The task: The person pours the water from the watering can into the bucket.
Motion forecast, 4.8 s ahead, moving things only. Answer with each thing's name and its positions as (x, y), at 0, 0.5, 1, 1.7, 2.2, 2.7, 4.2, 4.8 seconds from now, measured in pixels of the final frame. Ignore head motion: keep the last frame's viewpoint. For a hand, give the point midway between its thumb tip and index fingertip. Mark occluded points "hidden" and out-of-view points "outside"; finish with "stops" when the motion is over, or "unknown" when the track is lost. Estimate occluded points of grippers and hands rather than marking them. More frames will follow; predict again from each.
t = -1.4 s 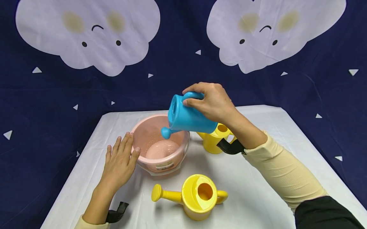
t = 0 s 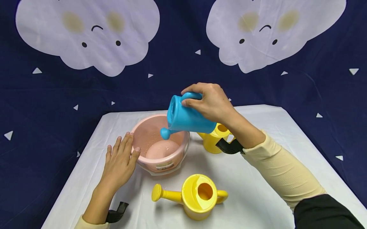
blue watering can: (191, 117) (191, 117) (191, 117) (190, 115) (190, 115) (191, 115) (201, 120) (205, 125)
right hand: (183, 98) (183, 98) (184, 98) (187, 97) (190, 96) (193, 97) (213, 105) (223, 112)

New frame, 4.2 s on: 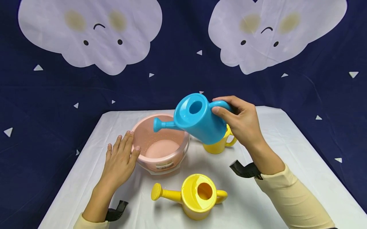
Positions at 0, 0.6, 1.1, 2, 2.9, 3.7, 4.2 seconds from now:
blue watering can: (202, 120) (207, 125) (213, 130) (224, 138) (233, 146) (234, 155) (231, 159)
right hand: (215, 105) (224, 113) (233, 119) (246, 131) (255, 141) (255, 151) (250, 154)

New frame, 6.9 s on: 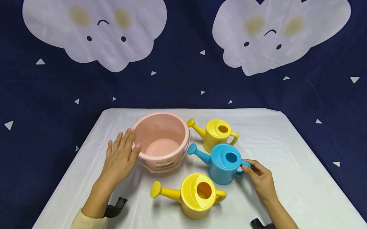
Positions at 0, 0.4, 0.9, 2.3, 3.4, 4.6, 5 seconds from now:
right hand: (243, 165) (243, 166) (243, 165) (245, 143) (241, 135) (232, 135) (230, 136)

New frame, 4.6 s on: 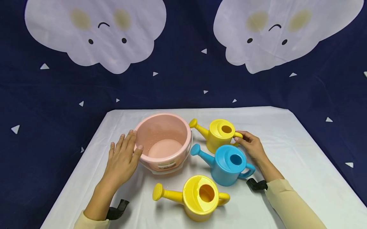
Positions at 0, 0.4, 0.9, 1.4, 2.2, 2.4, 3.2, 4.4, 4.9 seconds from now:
yellow watering can: (220, 135) (220, 135) (221, 135) (222, 135) (226, 135) (226, 135) (228, 130) (231, 121) (228, 122)
right hand: (236, 135) (234, 136) (235, 136) (237, 135) (241, 133) (242, 133) (245, 126) (251, 116) (249, 115)

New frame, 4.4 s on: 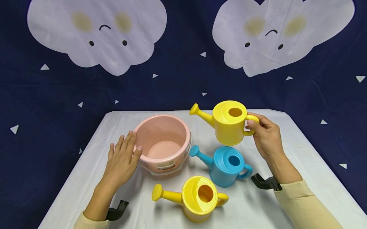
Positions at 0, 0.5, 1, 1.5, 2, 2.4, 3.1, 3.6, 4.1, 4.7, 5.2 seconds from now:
yellow watering can: (229, 123) (227, 123) (224, 126) (220, 128) (216, 128) (211, 128) (209, 126) (208, 123) (206, 122) stops
right hand: (248, 117) (247, 117) (243, 118) (238, 118) (234, 117) (228, 116) (222, 113) (220, 109) (216, 107) (214, 105) (214, 104)

